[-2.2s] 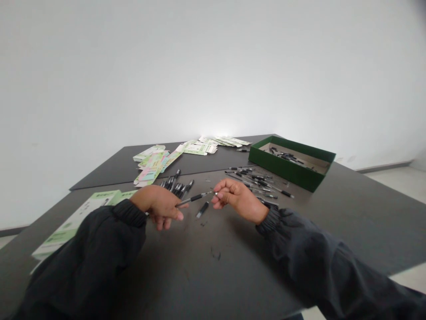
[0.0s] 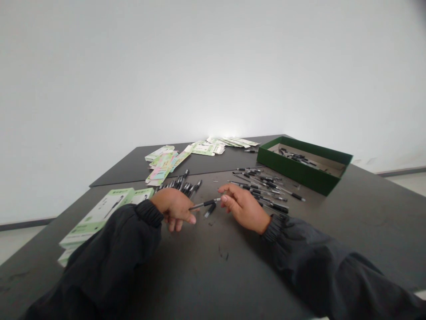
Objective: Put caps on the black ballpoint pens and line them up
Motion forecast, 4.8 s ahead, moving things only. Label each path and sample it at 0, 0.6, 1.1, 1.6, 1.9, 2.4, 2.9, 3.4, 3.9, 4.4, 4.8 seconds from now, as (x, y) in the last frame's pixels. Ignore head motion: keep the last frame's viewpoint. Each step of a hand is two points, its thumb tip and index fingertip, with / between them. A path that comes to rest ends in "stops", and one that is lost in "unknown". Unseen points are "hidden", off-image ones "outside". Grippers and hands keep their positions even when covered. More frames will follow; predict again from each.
left hand: (194, 222)/(193, 221) (194, 223)/(194, 223) (194, 223)/(192, 223) (194, 223)/(192, 226) (195, 224)/(191, 229) (195, 225)/(193, 224) stops
right hand: (222, 199)/(219, 195) (222, 204)/(221, 203) (226, 206)/(219, 199) (225, 205)/(219, 197) (222, 203)/(222, 206) (222, 204)/(221, 207) (221, 204)/(221, 207) (222, 207)/(221, 206) (220, 206)/(221, 209) (219, 207)/(218, 207) (226, 193)/(224, 192)

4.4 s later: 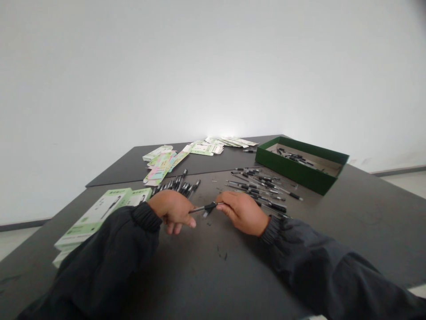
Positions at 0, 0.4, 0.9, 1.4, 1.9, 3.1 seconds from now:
left hand: (193, 225)/(191, 226) (193, 223)/(191, 223) (191, 221)/(189, 219) (193, 225)/(184, 232) (193, 224)/(192, 222) (194, 227)/(196, 206)
right hand: (218, 207)/(216, 207) (225, 193)/(223, 192) (266, 172)/(268, 176) (261, 195)/(261, 191) (261, 184)/(261, 183) (268, 175)/(264, 174)

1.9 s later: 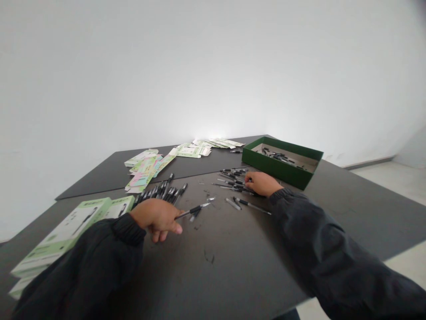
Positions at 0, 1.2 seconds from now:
left hand: (179, 231)/(178, 229) (180, 233)/(184, 211)
right hand: (248, 184)/(247, 183) (254, 175)/(251, 174)

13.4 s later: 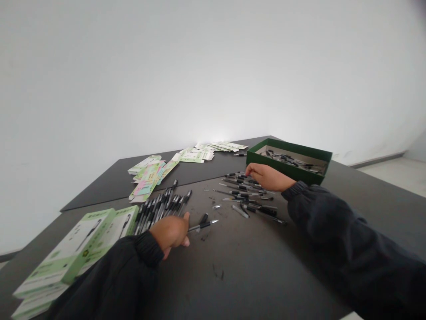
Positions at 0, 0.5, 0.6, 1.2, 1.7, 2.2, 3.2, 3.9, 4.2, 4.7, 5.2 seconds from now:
black ballpoint pen: hidden hidden hidden (198, 217) (197, 216) (197, 217) (197, 221) (197, 221) (189, 209) (186, 206) (187, 206)
clear pen cap: hidden hidden hidden (235, 183) (230, 194) (225, 201) (210, 215) (208, 215) (203, 199) stops
right hand: (250, 175)/(247, 178) (239, 204)/(243, 202) (241, 194)/(244, 195) (241, 177)/(235, 179) (232, 190)/(230, 191) (228, 199)/(230, 197) (212, 214)/(214, 212) (213, 213)/(215, 217) (219, 202)/(216, 187) (274, 171)/(272, 174) (268, 175)/(266, 174)

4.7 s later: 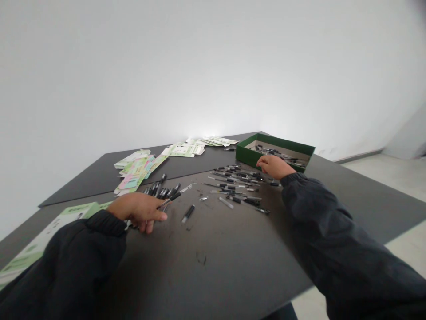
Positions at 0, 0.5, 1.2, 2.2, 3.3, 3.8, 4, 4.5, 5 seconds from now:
black ballpoint pen: (172, 199) (174, 199) (175, 200) (179, 202) (179, 205) stops
clear pen cap: (186, 189) (188, 190) (189, 190) (192, 193) (192, 197) (192, 199) stops
black pen cap clip: hidden hidden (220, 168) (205, 188) (196, 193) (193, 197) stops
left hand: (165, 218)/(161, 224) (166, 220)/(165, 223) (166, 220)/(165, 222) (168, 225)/(173, 219) (171, 231)/(176, 211) (173, 236)/(178, 225) (174, 236)/(180, 224) (171, 235)/(177, 225) (170, 232)/(167, 238)
right hand: (260, 165)/(258, 168) (255, 169)/(254, 169) (222, 168)/(223, 167) (206, 184)/(204, 185) (191, 198)/(189, 198) (197, 196)/(185, 197) (198, 193)/(185, 198) (197, 192)/(181, 200) (198, 190)/(178, 203)

